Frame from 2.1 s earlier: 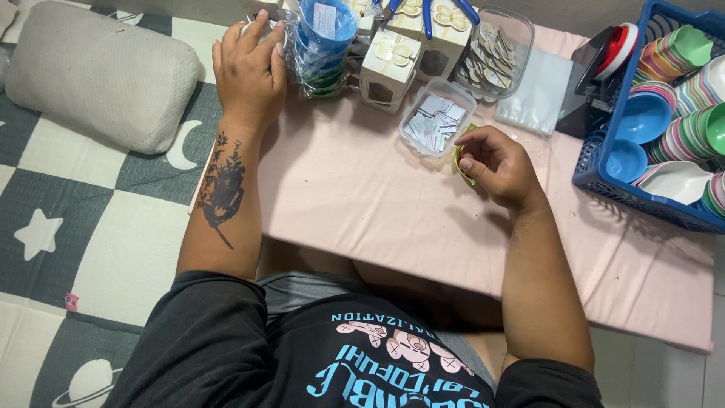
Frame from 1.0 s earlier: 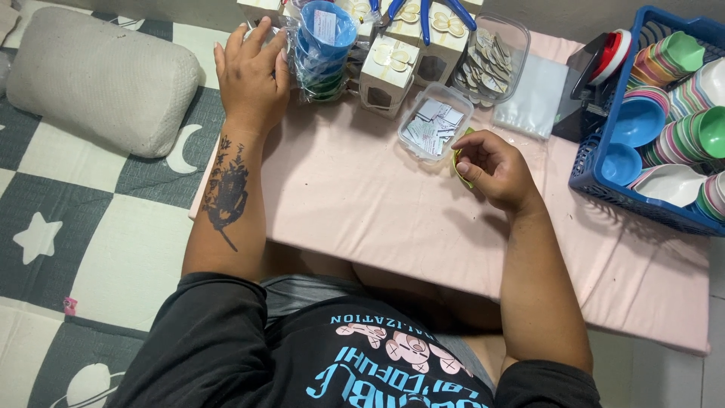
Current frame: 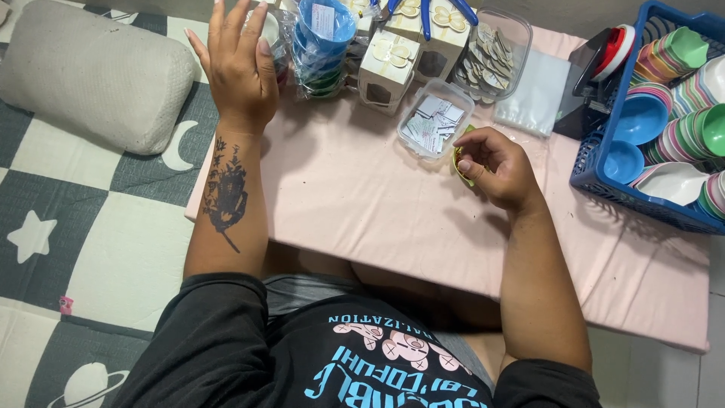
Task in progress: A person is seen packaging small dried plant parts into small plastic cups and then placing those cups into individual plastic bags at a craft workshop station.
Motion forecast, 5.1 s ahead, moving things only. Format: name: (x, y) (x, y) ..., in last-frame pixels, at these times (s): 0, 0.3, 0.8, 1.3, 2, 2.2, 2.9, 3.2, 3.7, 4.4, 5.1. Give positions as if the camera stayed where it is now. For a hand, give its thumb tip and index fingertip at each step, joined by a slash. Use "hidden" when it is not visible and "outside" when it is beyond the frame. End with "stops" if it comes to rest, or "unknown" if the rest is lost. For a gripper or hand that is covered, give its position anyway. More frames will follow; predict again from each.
clear plastic bag: (532, 93) (532, 93) (532, 93) (532, 93) (535, 90) (535, 92) (499, 147) (456, 129) (480, 138) (471, 125) (456, 121)
left hand: (262, 43)/(266, 7) (257, 65)/(272, 36) (482, 146)/(494, 140) (476, 147)/(483, 140) (471, 148)/(477, 144) (472, 147)/(477, 145) (480, 161)/(490, 138) (447, 103)/(449, 106) (473, 132)/(469, 129) (467, 121)/(460, 116) (435, 99)/(464, 100)
right hand: (460, 162)/(457, 147) (490, 135)/(487, 131) (541, 128)/(533, 129) (522, 143)/(519, 115) (508, 129)/(518, 129) (519, 125)/(521, 135) (518, 136)/(512, 133) (457, 157)/(466, 130) (496, 130)/(489, 138) (479, 138)/(484, 116) (482, 159)/(473, 126)

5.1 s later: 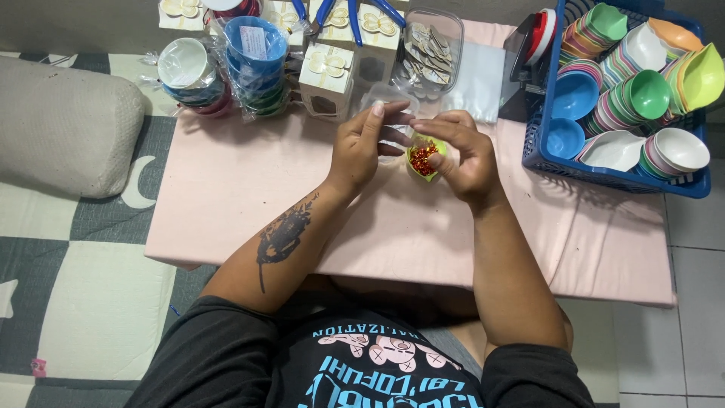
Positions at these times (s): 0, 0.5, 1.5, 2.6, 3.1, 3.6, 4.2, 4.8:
clear plastic bag: (399, 125) (393, 116) (390, 106) (380, 105) (376, 117) (381, 116) (381, 112) (377, 109)
left hand: (376, 106)/(405, 103) (384, 110)/(402, 112) (373, 103)/(401, 106) (354, 90)/(385, 87) (390, 130)/(379, 71) (382, 119)/(392, 85) (365, 112)/(386, 77) (357, 98)/(384, 73)
right hand: (428, 158)/(416, 127) (409, 144)/(404, 138) (399, 152)/(392, 133) (385, 169)/(371, 137) (382, 192)/(382, 125) (377, 197)/(382, 119) (397, 184)/(380, 131) (416, 147)/(397, 117)

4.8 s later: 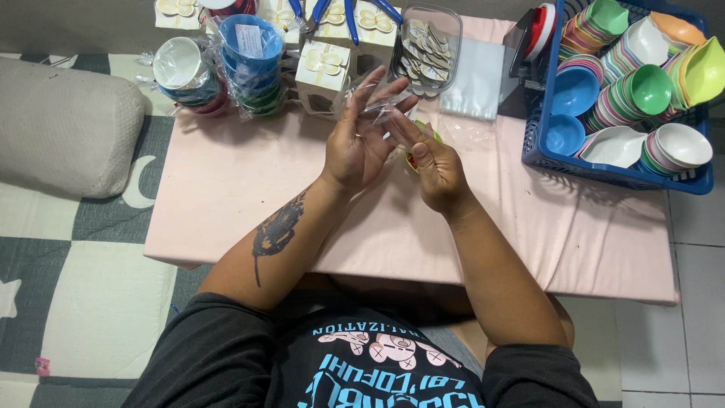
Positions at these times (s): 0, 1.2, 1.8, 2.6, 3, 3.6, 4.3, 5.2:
clear plastic bag: (374, 107) (372, 115) (376, 113) (379, 114) (380, 115) (381, 115) (375, 97) (395, 96)
small blue plastic cup: (564, 135) (564, 135) (564, 135) (571, 128) (574, 124) (474, 114) (422, 139) (410, 139)
left hand: (354, 95)/(381, 70) (367, 100)/(379, 74) (354, 95)/(371, 73) (361, 101)/(379, 81) (362, 101)/(383, 81) (352, 97)/(373, 78) (367, 105)/(376, 78) (396, 125)/(399, 98)
right hand: (414, 144)/(394, 115) (388, 167)/(374, 134) (494, 115)/(488, 95) (571, 126)/(562, 136) (600, 121)/(608, 109) (502, 112)/(503, 102) (447, 130)/(444, 125) (433, 130)/(429, 113)

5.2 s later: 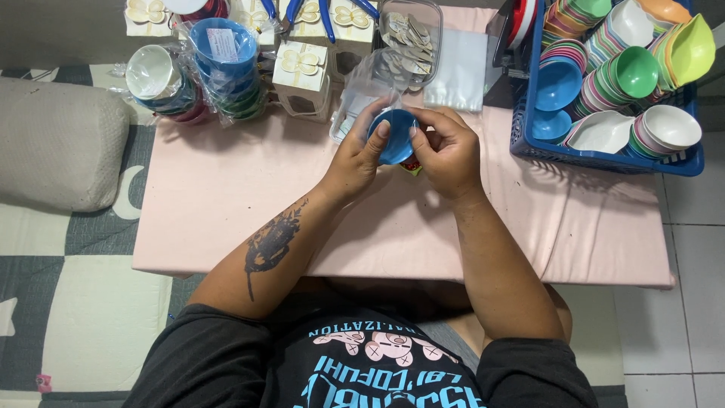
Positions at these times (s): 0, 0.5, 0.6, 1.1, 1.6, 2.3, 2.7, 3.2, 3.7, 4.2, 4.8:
clear plastic bag: (376, 93) (425, 80) (422, 80) (371, 112) (377, 111) (366, 109) (372, 112) (366, 112) (364, 111) (367, 114) (376, 123)
small blue plastic cup: (393, 136) (421, 118) (418, 118) (381, 138) (386, 124) (375, 132) (382, 125) (369, 114) (360, 110) (370, 113) (382, 124)
left hand: (379, 122)/(381, 94) (402, 146)/(391, 99) (399, 142)/(391, 104) (362, 112)/(377, 88) (370, 110)/(386, 92) (356, 105)/(378, 82) (377, 120)/(397, 101) (368, 116)/(385, 108) (339, 103)/(383, 107) (349, 106)/(396, 114) (371, 114)/(390, 89)
right hand: (417, 126)/(411, 108) (446, 112)/(447, 113) (439, 113)/(441, 116) (400, 134)/(407, 146) (387, 144)/(386, 132) (382, 146)/(384, 150) (387, 144)/(388, 138) (387, 139)/(389, 142) (394, 139)/(395, 146) (394, 137)/(395, 143) (388, 142)/(393, 151)

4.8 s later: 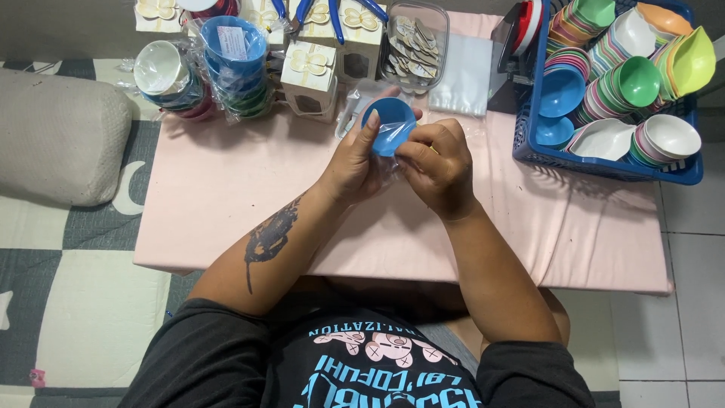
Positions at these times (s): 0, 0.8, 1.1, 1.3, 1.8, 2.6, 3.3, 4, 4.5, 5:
clear plastic bag: (382, 125) (380, 123) (384, 122) (384, 121) (400, 115) (398, 114) (401, 123) stops
small blue plastic cup: (389, 126) (376, 119) (385, 126) (389, 124) (408, 122) (390, 118) (402, 128) stops
left hand: (377, 115)/(397, 91) (363, 105)/(369, 89) (374, 112)/(382, 85) (374, 110)/(378, 87) (367, 97)/(370, 92) (378, 103)/(384, 84) (403, 131)/(392, 84) (371, 104)/(389, 90) (386, 111)/(390, 88) (382, 111)/(388, 100)
right hand: (394, 144)/(398, 153) (402, 144)/(401, 159) (393, 157)/(410, 122) (406, 135)/(414, 138) (437, 117)/(437, 128) (435, 117)/(462, 99) (422, 124)/(425, 112) (433, 121)/(428, 106) (437, 114)/(429, 109) (437, 116)/(432, 111)

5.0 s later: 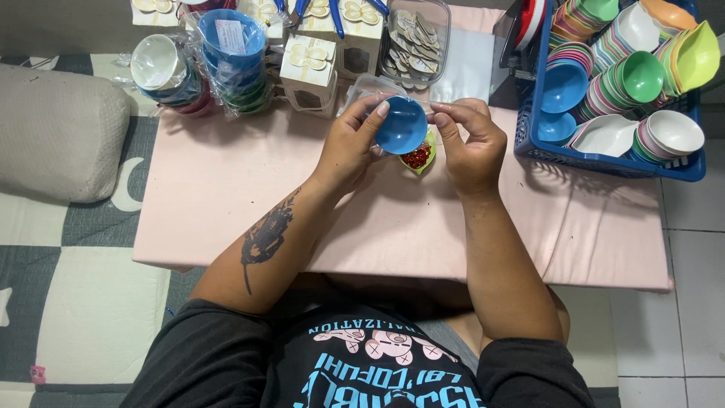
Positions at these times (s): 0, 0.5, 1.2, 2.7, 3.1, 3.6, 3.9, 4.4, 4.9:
clear plastic bag: (399, 122) (392, 120) (386, 113) (318, 78) (320, 78) (322, 79) (323, 80) (331, 82) (348, 92)
small blue plastic cup: (400, 125) (396, 119) (388, 110) (325, 76) (325, 76) (329, 78) (329, 77) (334, 80) (351, 90)
small printed paper label: hidden hidden hidden hidden hidden hidden (383, 139) (417, 111) (401, 120)
left hand: (383, 107)/(389, 95) (376, 105)/(392, 94) (390, 153)/(382, 71) (326, 95)/(336, 48) (327, 95)/(339, 49) (332, 96)/(342, 49) (336, 95)/(342, 50) (355, 104)/(338, 48) (370, 118)/(351, 58)
right hand: (438, 112)/(434, 107) (435, 114)/(432, 91) (424, 127)/(419, 134) (371, 155)/(374, 154) (369, 157)/(374, 151) (370, 152)/(370, 152) (370, 143)/(372, 139) (425, 115)/(426, 108) (412, 124)/(415, 116)

